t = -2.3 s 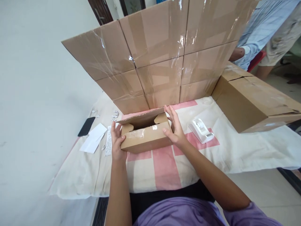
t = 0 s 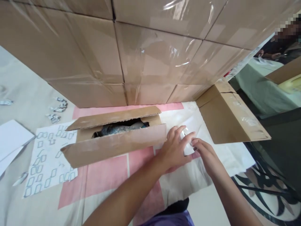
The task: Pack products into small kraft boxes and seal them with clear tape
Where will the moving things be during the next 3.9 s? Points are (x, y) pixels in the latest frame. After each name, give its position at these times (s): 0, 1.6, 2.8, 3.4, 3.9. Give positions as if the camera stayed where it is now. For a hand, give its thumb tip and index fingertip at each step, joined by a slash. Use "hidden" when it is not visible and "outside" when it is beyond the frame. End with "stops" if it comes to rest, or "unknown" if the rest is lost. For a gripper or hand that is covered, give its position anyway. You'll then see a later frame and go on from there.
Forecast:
left hand: (197, 155)/(194, 133) (186, 150)/(185, 125) stops
right hand: (193, 140)/(193, 147) (187, 147)/(186, 155) (191, 151)/(190, 156) (192, 152)/(190, 157) (193, 149)/(195, 156)

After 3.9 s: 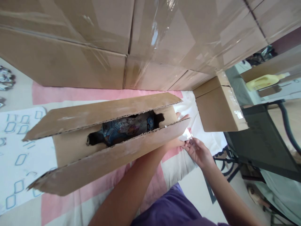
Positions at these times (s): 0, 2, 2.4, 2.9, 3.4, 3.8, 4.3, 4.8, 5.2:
small kraft cardboard box: (111, 141) (111, 141) (111, 141) (111, 141) (111, 141) (111, 141) (111, 141) (127, 127) (132, 123)
white tape dispenser: (186, 135) (186, 135) (181, 131) (177, 126) (177, 123) (178, 130) (180, 128) stops
strip of clear tape: hidden hidden hidden hidden (199, 140) (195, 136) (219, 146) (110, 133) (119, 124)
left hand: (187, 140)/(189, 116) (187, 138)/(189, 116) (184, 138)/(188, 114) (188, 138)/(188, 116) (199, 139)/(200, 117) (238, 165)/(221, 139) outside unknown
right hand: (196, 140)/(195, 145) (187, 138)/(191, 140) (188, 139)/(192, 141) (193, 143)/(196, 144) (215, 152)/(221, 151) (215, 153)/(224, 152) (225, 153)/(236, 142) (162, 129)/(158, 123) (161, 129)/(161, 121)

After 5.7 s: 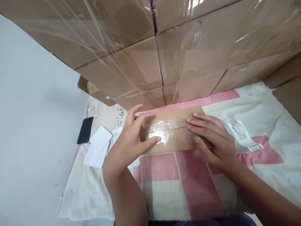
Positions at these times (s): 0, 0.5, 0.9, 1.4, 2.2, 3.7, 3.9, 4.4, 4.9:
strip of clear tape: (161, 131) (165, 124) (162, 132) (155, 125) stops
small white label sticker: hidden hidden hidden hidden (134, 153) (136, 157) (137, 160) (141, 163) (176, 181)
left hand: (159, 136)/(156, 116) (159, 121)/(156, 117) (163, 135)/(159, 115) (118, 152)/(121, 149) (132, 156)/(135, 157) (125, 164)/(135, 158) (125, 165)/(135, 160) (115, 166)/(126, 160) (135, 164)/(135, 148)
right hand: (194, 136)/(187, 129) (193, 135)/(186, 130) (196, 136)/(189, 129) (169, 186)/(162, 186) (143, 163)/(135, 153) (140, 158)/(138, 158) (139, 159)/(139, 160) (141, 165)/(141, 162) (180, 178)/(176, 183)

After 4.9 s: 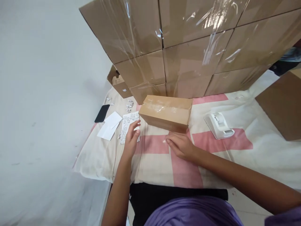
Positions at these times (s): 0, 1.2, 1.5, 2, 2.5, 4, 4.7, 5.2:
small kraft cardboard box: (166, 112) (170, 108) stops
small white label sticker: (165, 141) hidden hidden hidden hidden hidden (187, 127) (188, 128)
left hand: (138, 129)/(140, 121) (162, 99)/(160, 88) (161, 99)/(161, 89) (162, 101)/(160, 90) (163, 100)/(160, 90) (162, 100)/(159, 89) stops
right hand: (168, 140)/(165, 143) (181, 130)/(179, 134) (181, 130)/(178, 134) (181, 130)/(182, 136) (181, 128)/(192, 135) (182, 129)/(194, 128) (183, 129)/(192, 127) (182, 128)/(191, 126)

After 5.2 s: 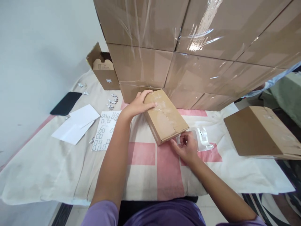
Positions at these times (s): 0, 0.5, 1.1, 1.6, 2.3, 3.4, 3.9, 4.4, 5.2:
small kraft cardboard box: (166, 117) (165, 116) (165, 115) (165, 114) (164, 114) (293, 197) (275, 162) (263, 138) (246, 127)
taped kraft cardboard box: (261, 132) (261, 132) (261, 132) (261, 132) (261, 132) (247, 128) (234, 115) (221, 102) (212, 101)
left hand: (156, 105)/(153, 93) (156, 105)/(153, 93) (157, 105)/(153, 92) (157, 105)/(153, 92) (157, 105)/(154, 92) (163, 112)/(165, 110) (164, 114)/(166, 111) (165, 114)/(166, 111) (160, 90)/(161, 89)
right hand: (172, 139)/(181, 139) (172, 139)/(181, 138) (174, 141)/(182, 139) (172, 140)/(182, 140) (156, 146)/(182, 124) outside unknown

